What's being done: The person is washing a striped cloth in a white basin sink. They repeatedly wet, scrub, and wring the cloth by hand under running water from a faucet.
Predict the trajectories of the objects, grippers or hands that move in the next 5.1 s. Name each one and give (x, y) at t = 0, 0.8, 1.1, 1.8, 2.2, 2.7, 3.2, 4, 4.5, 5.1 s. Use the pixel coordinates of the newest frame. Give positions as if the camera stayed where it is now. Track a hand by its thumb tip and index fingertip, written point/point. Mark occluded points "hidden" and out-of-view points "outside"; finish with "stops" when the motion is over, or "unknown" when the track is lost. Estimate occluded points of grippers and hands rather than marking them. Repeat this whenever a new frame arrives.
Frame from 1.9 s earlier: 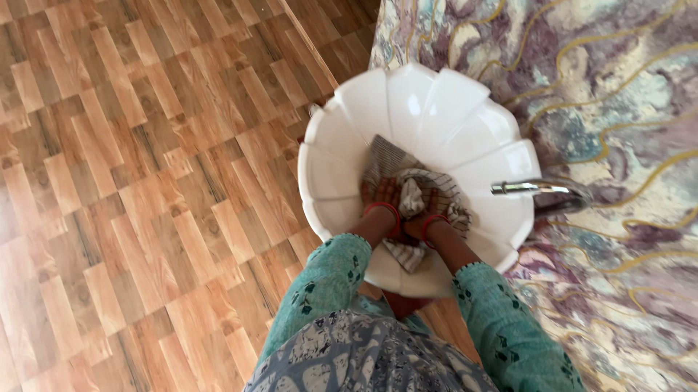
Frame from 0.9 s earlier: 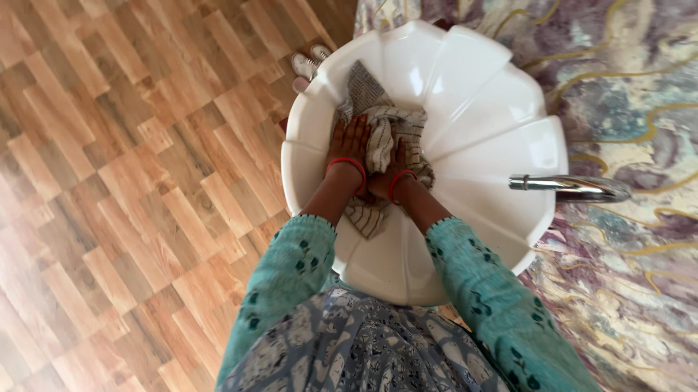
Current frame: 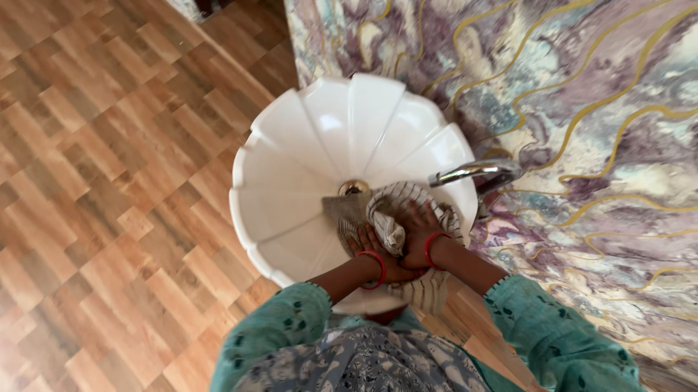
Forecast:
grey striped cloth: (393, 231) (390, 186) (381, 229) (375, 208) (376, 212) (350, 227) (355, 186) (352, 212) (357, 221) (354, 214)
left hand: (420, 275)/(393, 232) (395, 228)/(386, 187) (387, 276)/(370, 231) (385, 250)/(362, 208) (376, 254)/(352, 207) (348, 254)/(334, 219) (348, 207)/(336, 172) (362, 247)/(329, 207) (347, 257)/(336, 214) (341, 257)/(344, 213)

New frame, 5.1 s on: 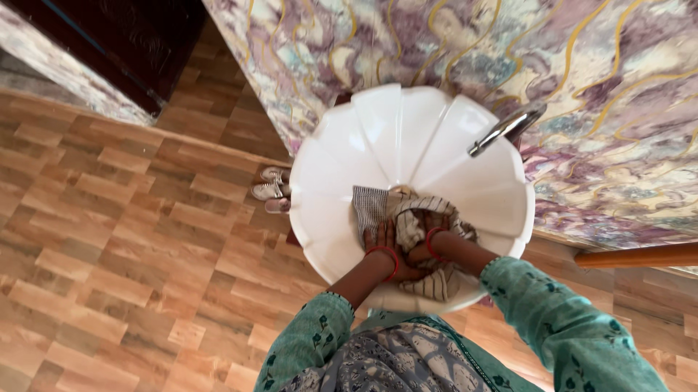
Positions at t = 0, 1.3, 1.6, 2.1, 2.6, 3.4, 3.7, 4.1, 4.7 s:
grey striped cloth: (412, 231) (381, 236) (397, 225) (405, 242) (424, 255) (421, 176) (417, 172) (411, 218) (420, 208)
left hand: (428, 274)/(402, 234) (367, 281)/(376, 245) (391, 275)/(396, 240) (413, 293)/(402, 254) (444, 306)/(425, 266) (414, 214)/(413, 170) (411, 212)/(409, 159) (417, 272)/(400, 217) (420, 253)/(411, 201)
right hand: (415, 278)/(404, 238) (365, 264)/(393, 222) (387, 255)/(402, 221) (399, 278)/(411, 250) (421, 294)/(417, 260) (405, 201)/(417, 162) (402, 201)/(415, 166) (412, 264)/(414, 249) (404, 239)/(410, 207)

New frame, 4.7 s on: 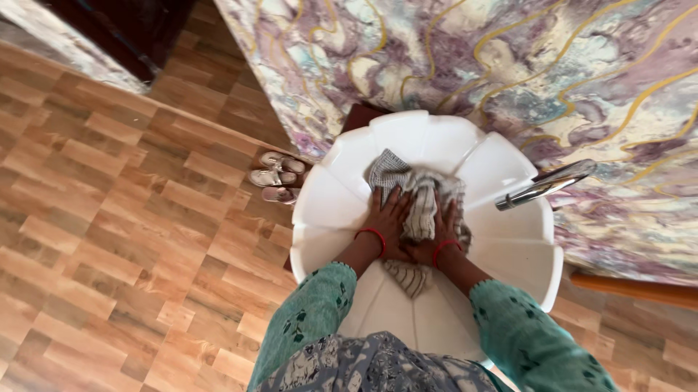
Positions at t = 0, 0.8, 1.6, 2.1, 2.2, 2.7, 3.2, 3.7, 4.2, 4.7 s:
grey striped cloth: (419, 213) (403, 241) (404, 196) (407, 214) (402, 230) (393, 216) (407, 181) (406, 234) (417, 220) (434, 181)
left hand: (412, 262)/(410, 204) (403, 304)/(395, 239) (405, 244)/(393, 187) (399, 261)/(397, 206) (396, 278)/(393, 224) (394, 276)/(380, 212) (391, 203)/(396, 169) (396, 274)/(395, 225) (421, 272)/(406, 217) (420, 207)/(426, 170)
right hand: (398, 245)/(409, 209) (396, 285)/(392, 259) (396, 236)/(397, 190) (389, 248)/(397, 212) (386, 272)/(388, 244) (387, 263)/(387, 249) (387, 216)/(395, 181) (392, 281)/(399, 277) (407, 257)/(405, 227) (415, 217)/(429, 175)

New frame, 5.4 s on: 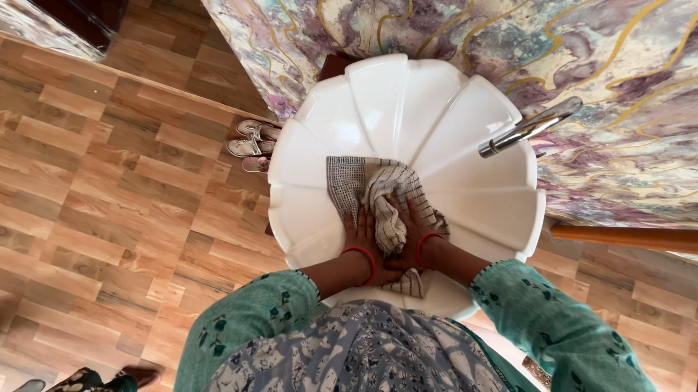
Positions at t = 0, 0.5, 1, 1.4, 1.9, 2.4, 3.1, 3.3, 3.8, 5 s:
grey striped cloth: (387, 218) (405, 158) (400, 164) (411, 232) (437, 173) (429, 174) (424, 216) (421, 206) (408, 226) (375, 240)
left hand: (401, 276)/(390, 226) (401, 202)/(395, 155) (404, 218)/(395, 167) (430, 299)/(424, 254) (452, 223)/(449, 169) (443, 229)/(434, 181) (446, 275)/(427, 223) (441, 260)/(428, 201) (423, 288)/(415, 246) (372, 310)/(360, 255)
right hand: (387, 267)/(378, 220) (391, 196)/(401, 151) (390, 208)/(391, 173) (414, 275)/(423, 211) (436, 200)/(439, 158) (424, 210)/(433, 178) (432, 258)/(420, 224) (423, 239)/(415, 208) (402, 272)/(395, 238) (361, 289)/(358, 275)

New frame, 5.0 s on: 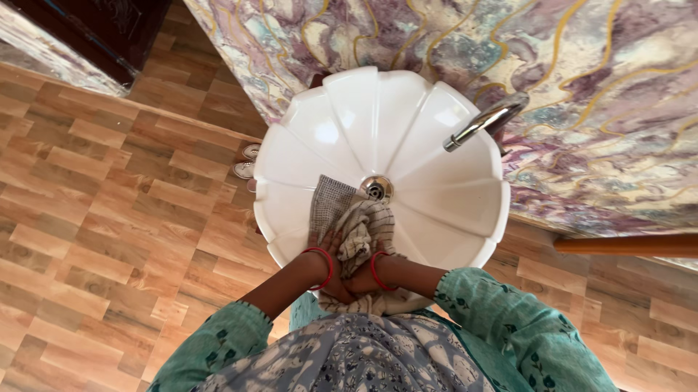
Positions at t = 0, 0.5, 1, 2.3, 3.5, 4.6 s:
grey striped cloth: (354, 240) (353, 199) (353, 177) (382, 209) (381, 227) (365, 224)
left hand: (348, 307)/(343, 256) (359, 259)/(346, 200) (361, 230)/(343, 183) (401, 256)/(385, 213) (396, 276)/(388, 241) (365, 286)/(363, 244)
right hand: (339, 286)/(341, 276) (347, 242)/(343, 215) (346, 218)/(346, 192) (381, 245)/(378, 213) (383, 267)/(379, 232) (355, 271)/(350, 254)

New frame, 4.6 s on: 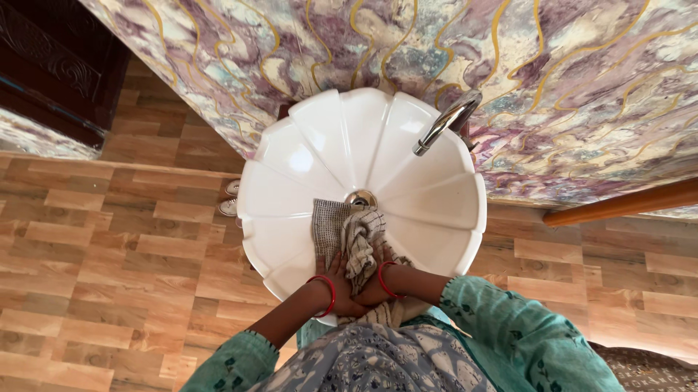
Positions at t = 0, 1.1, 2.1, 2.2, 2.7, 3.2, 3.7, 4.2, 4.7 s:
grey striped cloth: (358, 250) (334, 237) (321, 231) (319, 225) (322, 188) (342, 235) (335, 207) (333, 197) (342, 239)
left hand: (367, 316)/(359, 272) (342, 304)/(328, 255) (335, 291)/(308, 231) (333, 286)/(312, 226) (322, 214)/(309, 180) (361, 289)/(333, 245) (356, 258)/(325, 205) (348, 242)/(323, 197) (371, 297)/(343, 248)
right hand: (355, 301)/(348, 283) (337, 293)/(337, 283) (326, 278)/(335, 278) (327, 271)/(331, 268) (330, 241)/(323, 226) (351, 281)/(353, 279) (343, 245)/(332, 228) (332, 234)/(326, 205) (352, 298)/(337, 277)

